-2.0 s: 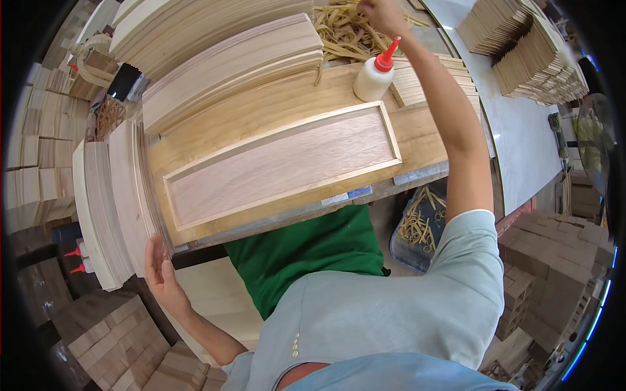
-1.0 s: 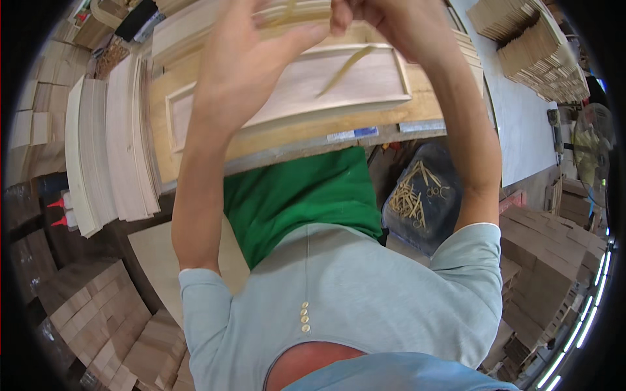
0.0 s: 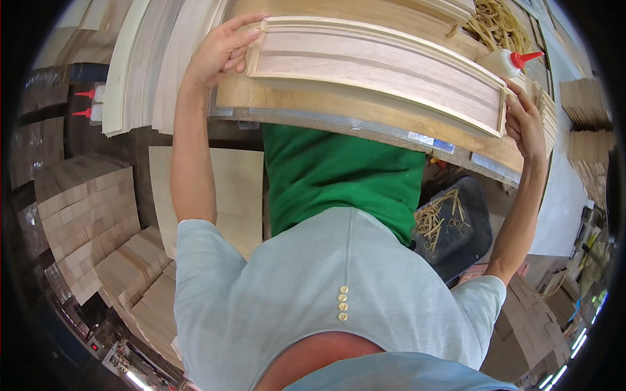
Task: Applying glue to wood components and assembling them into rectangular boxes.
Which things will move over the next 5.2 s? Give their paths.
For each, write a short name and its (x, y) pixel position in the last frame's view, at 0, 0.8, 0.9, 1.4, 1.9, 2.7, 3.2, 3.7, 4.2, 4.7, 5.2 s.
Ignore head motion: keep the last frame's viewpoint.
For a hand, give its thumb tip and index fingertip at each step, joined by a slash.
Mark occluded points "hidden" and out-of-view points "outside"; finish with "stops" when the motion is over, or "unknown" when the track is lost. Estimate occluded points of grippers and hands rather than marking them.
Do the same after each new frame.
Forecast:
long rectangular wooden box: (381, 66) (386, 75) (385, 75) (388, 96) (387, 83) (393, 79) (393, 79) (393, 79) (393, 79) (381, 70) (379, 72)
yellow rubber band: hidden hidden hidden hidden hidden hidden hidden (457, 64) (382, 91) (383, 37) hidden
left hand: (257, 30)/(267, 21) (253, 13)/(260, 19) (248, 16)/(259, 19) (211, 62)/(234, 48) (241, 58)/(238, 31) (206, 69)/(217, 48) (196, 99)/(203, 81) (455, 20)/outside (237, 77)/(238, 45) (256, 30)/(268, 23) (252, 24)/(267, 27)
right hand: (509, 95)/(500, 80) (501, 75)/(490, 76) (505, 78)/(491, 81) (526, 128)/(493, 115) (484, 153)/(498, 89) (508, 26)/(509, 23) outside/(533, 4) (483, 7)/(486, 10) (524, 130)/(523, 111) (512, 91)/(502, 81) (503, 86)/(492, 77)

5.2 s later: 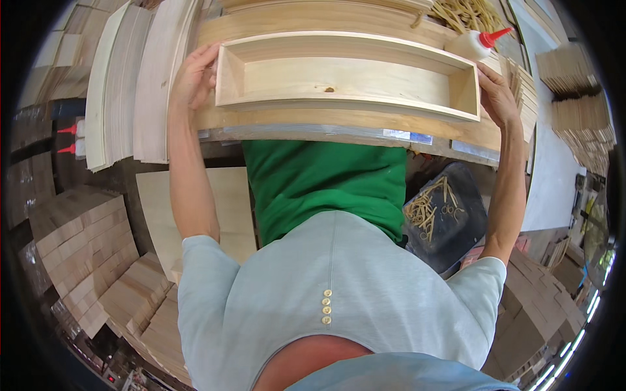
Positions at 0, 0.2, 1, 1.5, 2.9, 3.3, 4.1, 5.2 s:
long rectangular wooden box: (347, 73) (351, 75) (350, 79) (352, 80) (356, 65) (180, 203) (210, 285) hidden
left hand: (216, 44)/(231, 45) (216, 52)/(217, 43) (255, 107)/(273, 29) (260, 109)/(275, 32) (316, 167)/(307, 148) (207, 231)/(181, 227) (220, 300)/(215, 299) unknown
right hand: (476, 68)/(465, 60) (477, 72)/(460, 68) (449, 120)/(444, 53) (441, 120)/(442, 54) (444, 48)/(442, 44) (218, 190)/(198, 181) (263, 200)/(255, 195) (267, 198)/(262, 191)

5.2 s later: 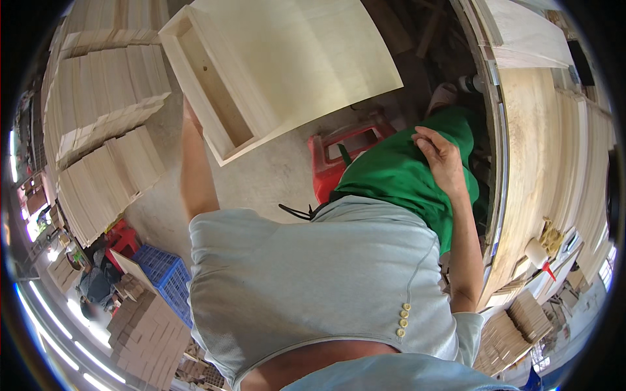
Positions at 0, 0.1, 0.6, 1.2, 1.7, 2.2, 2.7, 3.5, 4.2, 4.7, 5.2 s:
bundle of thin wooden boards: hidden hidden hidden hidden hidden (598, 169) (596, 165) (606, 185) (609, 212) (581, 176) (581, 168)
right hand: (421, 142)/(419, 129) (420, 142)/(418, 129) (406, 140)/(405, 126) (506, 186)/(498, 185) (563, 217)/(559, 216) (584, 234)/(576, 233) (599, 240)/(591, 230) unknown

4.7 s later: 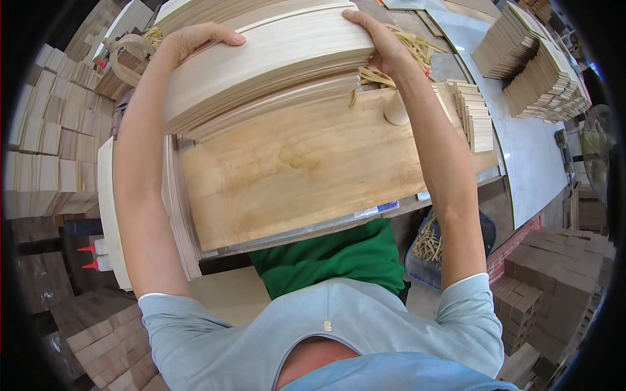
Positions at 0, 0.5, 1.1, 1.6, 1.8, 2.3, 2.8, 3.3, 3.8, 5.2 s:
bundle of thin wooden boards: (230, 8) (230, 8) (230, 8) outside outside outside (212, 14) (267, 30) (259, 37) (247, 147)
left hand: (242, 39)/(243, 47) (184, 46)/(180, 39) (157, 25)/(157, 32) (167, 11)/(168, 21) (167, 13)/(164, 21) (214, 7)/outside (155, 25)/outside (218, 26)/(213, 14) (203, 61)/(223, 6) (288, 228)/(287, 187)
right hand: (346, 12)/(346, 26) (351, 16)/(359, 33) outside outside outside outside outside outside outside (391, 201)/(392, 168)

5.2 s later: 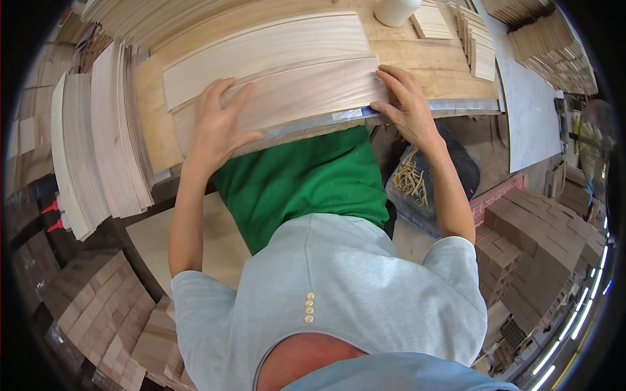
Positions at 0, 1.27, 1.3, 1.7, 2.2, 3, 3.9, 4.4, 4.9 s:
pinkish grooved wooden panel: (281, 98) (279, 95) (281, 93) (259, 99) stops
white glue bottle with red nozzle: (396, 9) (401, 3) (403, 3) (388, 18) (280, 49) outside outside (206, 9) (189, 21)
left hand: (250, 137)/(249, 84) (213, 143)/(177, 104) (214, 142)/(179, 104) (236, 134)/(187, 92) (265, 81)/(240, 66) (274, 107)/(245, 58) (248, 129)/(225, 77) unknown
right hand: (376, 109)/(379, 70) (378, 12)/(403, 1) (379, 12)/(404, 1) (383, 32)/(401, 13) (311, 71)/(292, 50) outside outside (204, 3)/outside (180, 23)/outside

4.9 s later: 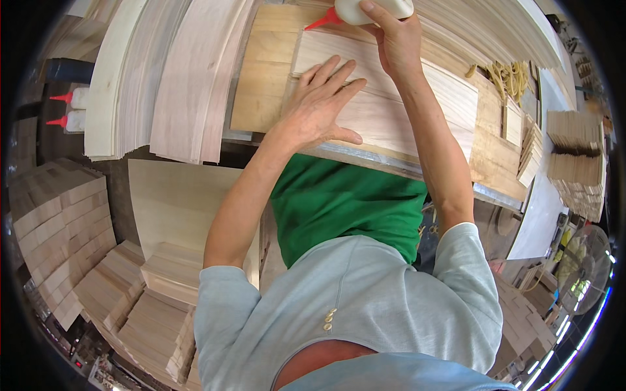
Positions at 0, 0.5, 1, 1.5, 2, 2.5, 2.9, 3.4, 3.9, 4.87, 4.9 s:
white glue bottle with red nozzle: (367, 7) (370, 10) (431, 32) (495, 78) (523, 106) (436, 71) (360, 52) (374, 60) (473, 106) (523, 150) (521, 150)
right hand: (366, 4)/outside (364, 4)/outside (427, 32)/(443, 17) (491, 80)/(504, 68) (522, 107)/(531, 96) (441, 77)/(442, 56) (354, 55)/(370, 29) (359, 65)/(381, 34) (464, 114)/(481, 92) (527, 158)/(528, 145) (527, 157)/(529, 144)

